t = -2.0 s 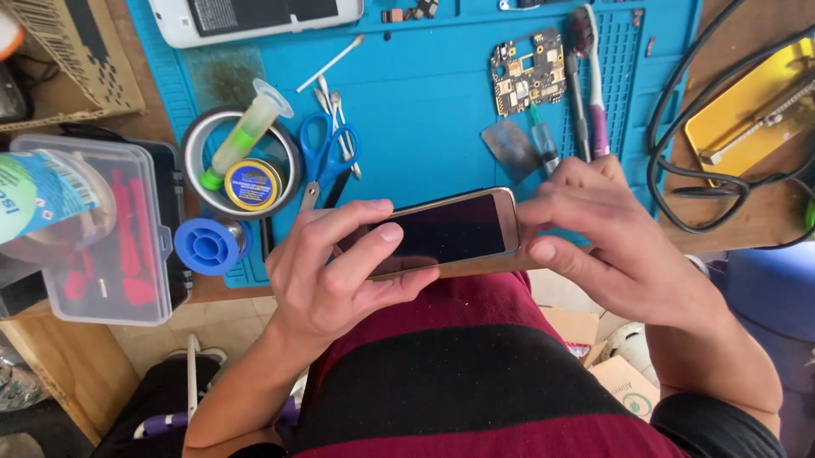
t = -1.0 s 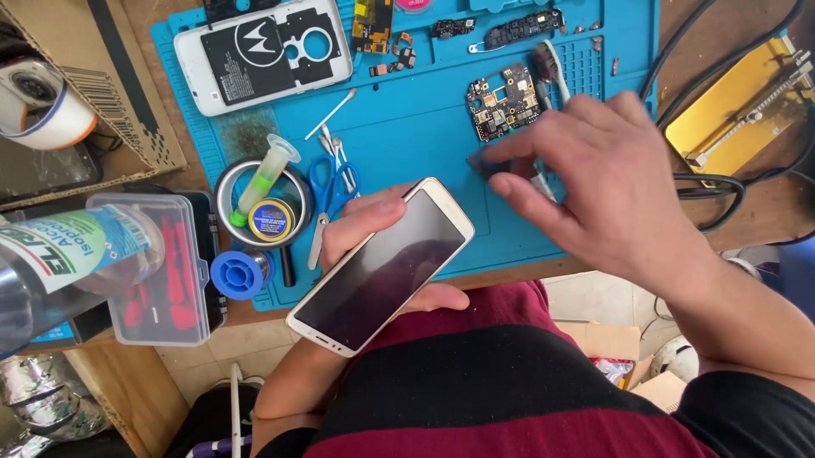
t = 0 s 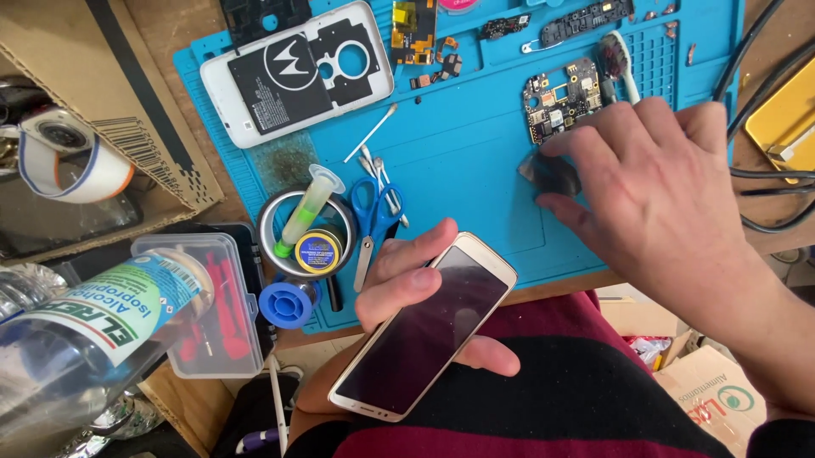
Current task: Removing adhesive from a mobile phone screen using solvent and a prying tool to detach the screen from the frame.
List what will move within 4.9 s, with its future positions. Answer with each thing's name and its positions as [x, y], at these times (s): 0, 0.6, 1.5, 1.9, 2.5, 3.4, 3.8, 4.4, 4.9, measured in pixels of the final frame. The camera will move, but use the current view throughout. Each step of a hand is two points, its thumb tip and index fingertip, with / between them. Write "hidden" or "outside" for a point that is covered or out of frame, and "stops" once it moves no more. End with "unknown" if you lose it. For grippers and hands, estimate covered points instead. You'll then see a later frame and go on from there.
gold-framed phone screen assembly: [423, 327] [423, 320] [437, 289] [440, 278] [441, 274] [458, 270] [462, 274] [452, 280] [449, 270]
thin flat metal prying card: [550, 174] [559, 204] [547, 164] [528, 187] [523, 198] [505, 219] [505, 222] [500, 216] [497, 212]
left hand: [525, 374]/[432, 278] [510, 310]/[438, 283] [501, 274]/[454, 247] [499, 266]/[454, 244] [497, 261]/[456, 239] [516, 260]/[459, 271] [514, 260]/[463, 285] [510, 271]/[454, 269] [513, 264]/[453, 236]
right hand: [547, 203]/[564, 147] [547, 209]/[562, 188] [538, 194]/[534, 192] [516, 213]/[517, 203] [496, 227]/[508, 214] [507, 252]/[501, 233] [506, 255]/[501, 237] [486, 228]/[498, 222] [498, 226]/[506, 230]

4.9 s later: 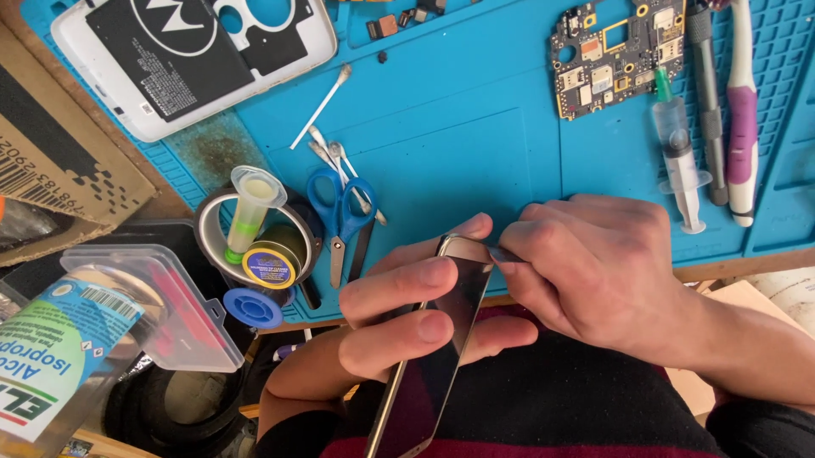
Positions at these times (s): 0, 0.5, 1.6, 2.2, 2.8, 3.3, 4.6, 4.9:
gold-framed phone screen assembly: [430, 350] [433, 351] [425, 365] [366, 367] [366, 369] [364, 315] [385, 265] [382, 268]
thin flat metal prying card: [507, 257] [506, 246] [546, 265] [542, 259] [528, 258] [524, 268] [502, 257] [518, 251]
left hand: [524, 324]/[433, 323] [530, 300]/[444, 317] [541, 353]/[462, 297] [405, 434]/[442, 271] [344, 451]/[434, 265] [330, 456]/[411, 260] [326, 367]/[470, 272] [310, 365]/[476, 248]
right hand: [511, 258]/[523, 252] [503, 247]/[512, 247] [510, 253]/[540, 266] [511, 252]/[552, 272] [495, 254]/[529, 270] [495, 253]/[526, 272] [493, 258]/[524, 268] [500, 257]/[543, 263]

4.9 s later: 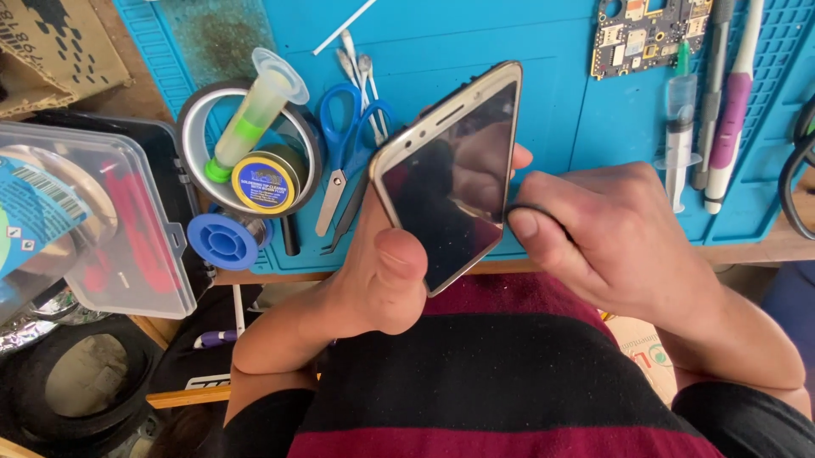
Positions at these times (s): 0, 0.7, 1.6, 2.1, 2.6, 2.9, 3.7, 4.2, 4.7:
gold-framed phone screen assembly: [448, 181] [483, 195] [487, 196] [505, 200] [463, 188] [464, 190] [488, 212] [509, 238] [527, 242]
thin flat metal prying card: [535, 214] [546, 211] [569, 178] [572, 180] [599, 174] [566, 173] hidden hidden hidden
left hand: [395, 248]/[520, 189] [429, 202]/[502, 39] [427, 198]/[510, 65] [454, 207]/[519, 83] [380, 157]/[488, 52] [374, 163]/[488, 48] [402, 182]/[503, 143] [428, 231]/[547, 113] [453, 248]/[551, 127]
right hand: [520, 216]/[553, 230] [518, 201]/[538, 218] [543, 192]/[561, 195] [545, 177]/[570, 200] [576, 174]/[614, 161] [569, 184]/[583, 178] [575, 211]/[575, 215] [580, 205]/[579, 224] [573, 202]/[589, 227]

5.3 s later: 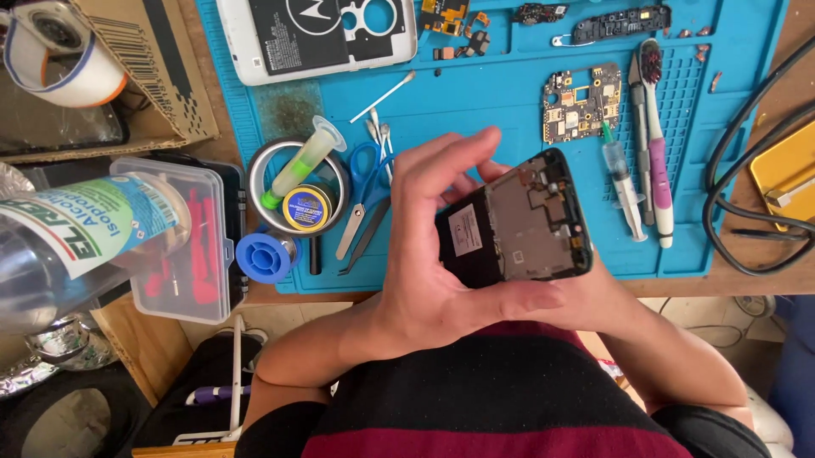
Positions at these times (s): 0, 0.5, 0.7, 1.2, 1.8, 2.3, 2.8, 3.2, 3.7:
gold-framed phone screen assembly: [512, 226] [540, 250] [538, 254] [559, 252] [555, 249] [570, 259] [566, 255] [506, 214] [437, 226]
left hand: [550, 299]/[483, 144] [491, 256]/[466, 190] [490, 264]/[455, 196] [497, 260]/[471, 194] [515, 271]/[485, 204] [506, 275]/[490, 221] [508, 283]/[499, 211] [521, 258]/[498, 140] [412, 205]/[417, 135]
right hand: [501, 295]/[480, 174] [590, 316]/[504, 285] [593, 318]/[519, 299] [583, 308]/[512, 295] [572, 244]/[520, 230] [579, 287]/[490, 249] [605, 311]/[492, 246] [523, 253]/[531, 180] [541, 226]/[540, 187]

